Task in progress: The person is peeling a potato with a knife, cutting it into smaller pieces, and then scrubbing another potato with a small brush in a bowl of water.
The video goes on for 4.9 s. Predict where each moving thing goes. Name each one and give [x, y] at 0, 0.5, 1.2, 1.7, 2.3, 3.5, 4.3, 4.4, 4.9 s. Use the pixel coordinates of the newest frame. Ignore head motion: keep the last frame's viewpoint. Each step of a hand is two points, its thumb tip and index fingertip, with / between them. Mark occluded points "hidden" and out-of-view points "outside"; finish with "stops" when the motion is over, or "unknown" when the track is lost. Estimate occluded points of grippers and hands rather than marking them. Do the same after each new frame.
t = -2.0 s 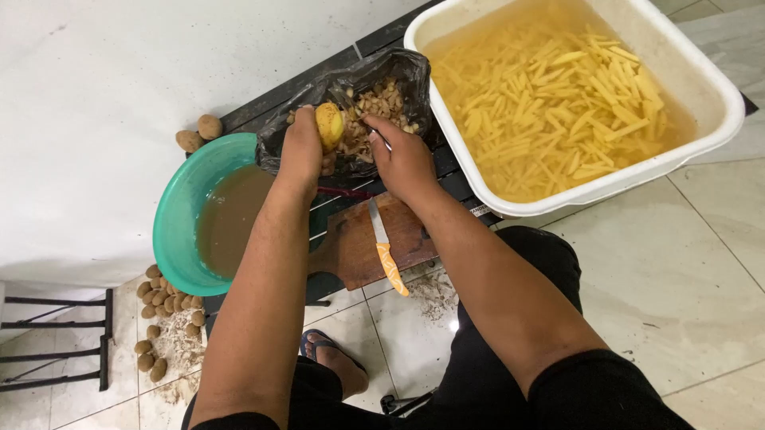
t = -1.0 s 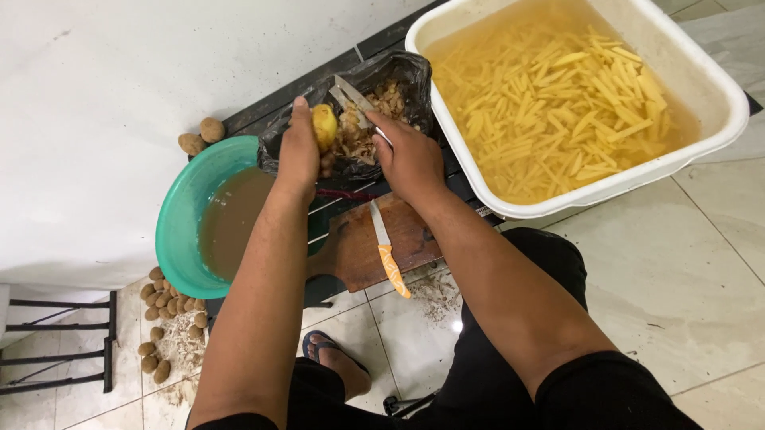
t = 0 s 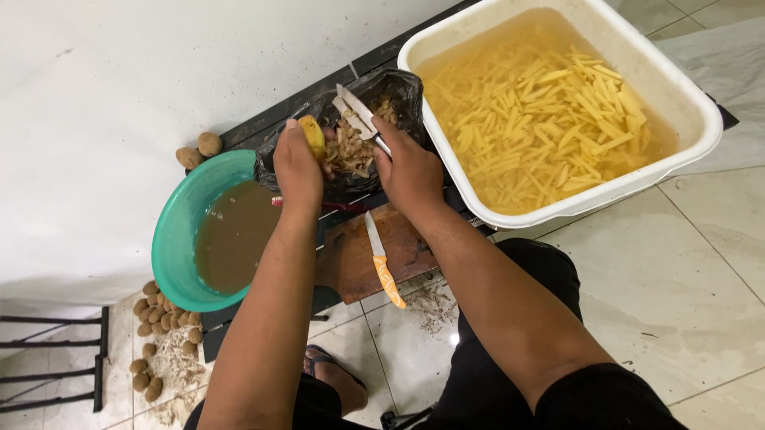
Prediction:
metal peeler knife with slotted blade: [362, 116] [332, 139] [348, 131] [365, 120] [327, 135] [361, 130] [364, 131] [360, 125] [329, 135]
left hand: [290, 123]/[325, 132] [304, 125]/[338, 125] [297, 125]/[326, 142] [300, 121]/[325, 142] [294, 125]/[317, 133] [302, 132]/[326, 146] [300, 131]/[315, 139] [292, 126]/[320, 142] [288, 122]/[307, 126]
right hand: [378, 149]/[373, 116] [363, 162]/[342, 141] [370, 150]/[352, 129] [380, 149]/[368, 125] [358, 159]/[337, 142] [371, 144]/[357, 127] [376, 142]/[365, 127] [374, 137]/[361, 119] [359, 160]/[340, 141]

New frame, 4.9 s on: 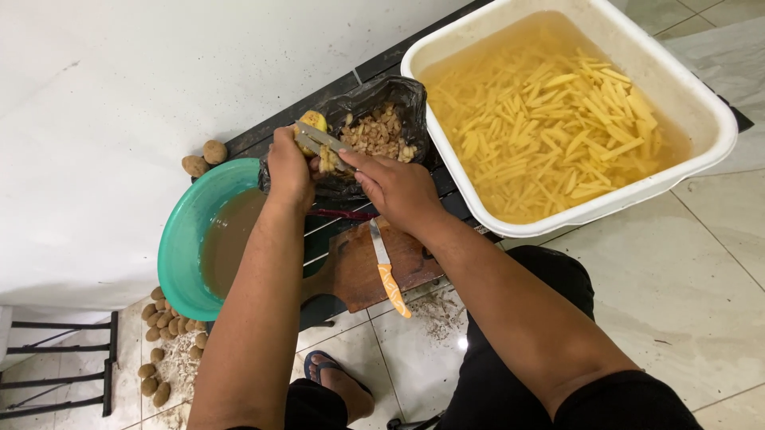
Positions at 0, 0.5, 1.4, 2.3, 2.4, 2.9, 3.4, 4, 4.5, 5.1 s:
yellow partly peeled potato: [312, 131] [317, 152] [331, 154] [338, 151] [328, 149] [317, 146] [320, 140] [317, 148] stops
metal peeler knife with slotted blade: [330, 145] [333, 139] [363, 130] [361, 135] [361, 129] [341, 145] [326, 150] [357, 130] [333, 141] [335, 141]
left hand: [290, 131]/[309, 134] [293, 141]/[308, 139] [323, 142]/[331, 139] [323, 133]/[338, 142] [305, 136]/[336, 145] [299, 130]/[328, 135] [293, 132]/[305, 136] [295, 138]/[328, 149] [297, 138]/[329, 148] [296, 135]/[327, 142]
right hand: [361, 169]/[341, 150] [359, 162]/[343, 143] [380, 158]/[371, 125] [378, 164]/[371, 132] [380, 162]/[369, 136] [369, 172]/[353, 149] [364, 178]/[340, 158] [383, 154]/[363, 134] [370, 163]/[347, 147] [371, 163]/[349, 143]

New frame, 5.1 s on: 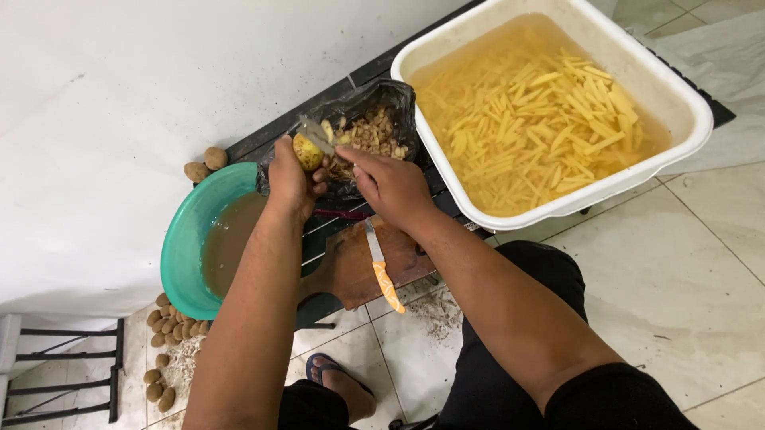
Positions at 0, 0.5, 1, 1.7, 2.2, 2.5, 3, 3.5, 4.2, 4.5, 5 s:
yellow partly peeled potato: [308, 150] [320, 150] [317, 137] [309, 144] [319, 143] [317, 156] [312, 148] [317, 140] [321, 155] [313, 153] [325, 155]
metal peeler knife with slotted blade: [325, 142] [350, 128] [321, 152] [312, 151] [320, 150] [322, 144] [320, 154] [344, 125] [334, 141] stops
left hand: [288, 139]/[319, 145] [301, 138]/[326, 149] [292, 137]/[317, 145] [284, 139]/[305, 143] [299, 142]/[318, 153] [301, 145]/[326, 157] [294, 143]/[319, 151] [301, 130]/[329, 138] [308, 150]/[329, 156] [295, 151]/[321, 156] [305, 147]/[329, 161]
right hand: [360, 163]/[338, 144] [374, 155]/[353, 133] [354, 173]/[331, 151] [347, 176]/[324, 158] [355, 173]/[330, 153] [358, 169]/[334, 151] [353, 177]/[331, 158] [371, 159]/[351, 132] [362, 168]/[343, 150] [364, 164]/[345, 144] [368, 166]/[347, 145]

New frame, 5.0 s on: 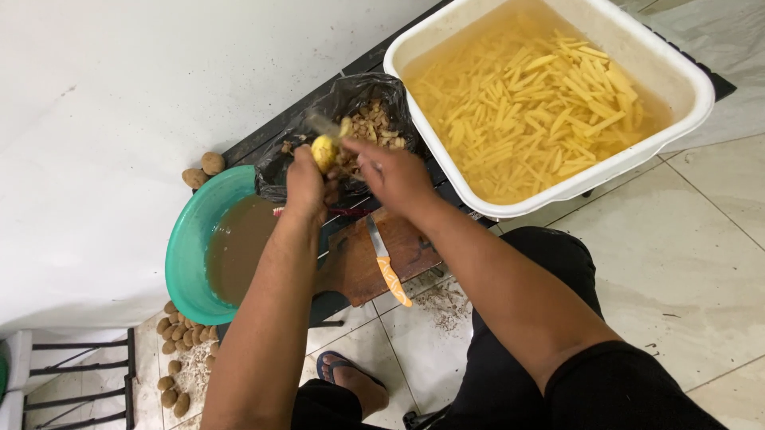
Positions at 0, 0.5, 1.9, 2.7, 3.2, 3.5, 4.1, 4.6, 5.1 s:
yellow partly peeled potato: [324, 153] [314, 141] [307, 134] [295, 148] [300, 150] [307, 150] [316, 146] [307, 148] [314, 155]
metal peeler knife with slotted blade: [333, 134] [319, 158] [320, 153] [320, 140] [314, 151] [316, 146] [348, 135] [329, 150] [333, 138]
left hand: [303, 146]/[329, 159] [300, 146]/[323, 151] [289, 138]/[314, 142] [274, 139]/[304, 144] [283, 144]/[309, 154] [288, 142]/[314, 155] [301, 136]/[319, 154] [324, 156]/[307, 137] [340, 167]/[322, 151]
right hand: [368, 161]/[345, 141] [359, 177]/[333, 162] [357, 170]/[333, 149] [366, 167]/[340, 146] [353, 168]/[327, 149] [356, 162]/[330, 143] [372, 150]/[353, 130] [364, 165]/[344, 144] [366, 162]/[346, 143]

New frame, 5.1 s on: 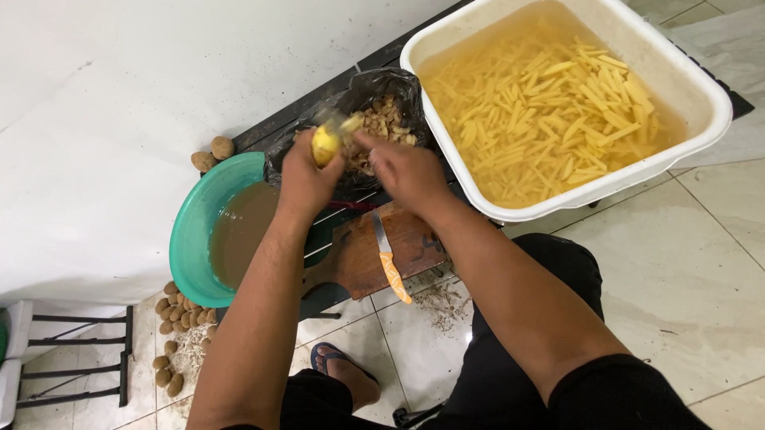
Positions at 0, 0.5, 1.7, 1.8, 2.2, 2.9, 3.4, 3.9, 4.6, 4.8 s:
yellow partly peeled potato: [325, 145] [324, 146] [328, 140] [332, 153] [354, 178] [343, 163] [348, 167] [343, 163] [332, 165] [318, 154]
metal peeler knife with slotted blade: [345, 129] [337, 137] [360, 127] [360, 131] [356, 140] [367, 132] [362, 134] [354, 133] [368, 117] [339, 140]
left hand: [351, 159]/[333, 141] [349, 160]/[334, 146] [345, 152]/[333, 134] [343, 170]/[332, 140] [344, 195]/[351, 169] [339, 185]/[336, 158] [339, 185]/[342, 160] [338, 182]/[339, 155] [342, 187]/[334, 154] [338, 171]/[325, 148]
right hand: [377, 155]/[358, 135] [374, 163]/[353, 143] [385, 144]/[371, 125] [380, 156]/[376, 129] [374, 161]/[370, 137] [382, 155]/[382, 132] [379, 155]/[374, 131] [373, 159]/[369, 132] [382, 147]/[382, 118] [368, 170]/[352, 144]

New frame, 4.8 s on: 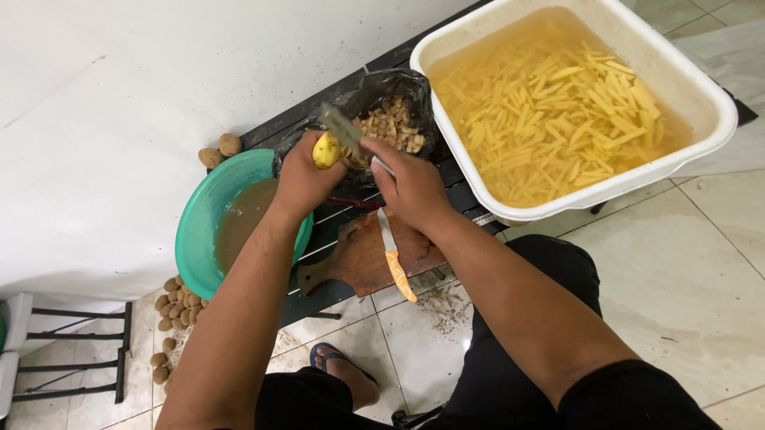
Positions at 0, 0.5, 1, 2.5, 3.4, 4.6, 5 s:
yellow partly peeled potato: [326, 149] [332, 157] [317, 149] [332, 140] [329, 133] [316, 138] [335, 142]
metal peeler knife with slotted blade: [349, 135] [350, 133] [337, 147] [370, 143] [365, 133] [352, 139] [351, 132]
left hand: [345, 167]/[333, 144] [346, 176]/[338, 162] [342, 167]/[333, 152] [340, 156]/[324, 133] [348, 149]/[327, 121] [336, 149]/[326, 128] [351, 156]/[340, 133]
right hand: [377, 165]/[361, 139] [378, 155]/[362, 139] [370, 170]/[352, 153] [383, 159]/[376, 146] [380, 147]/[371, 132] [377, 164]/[360, 140] [372, 159]/[358, 135]

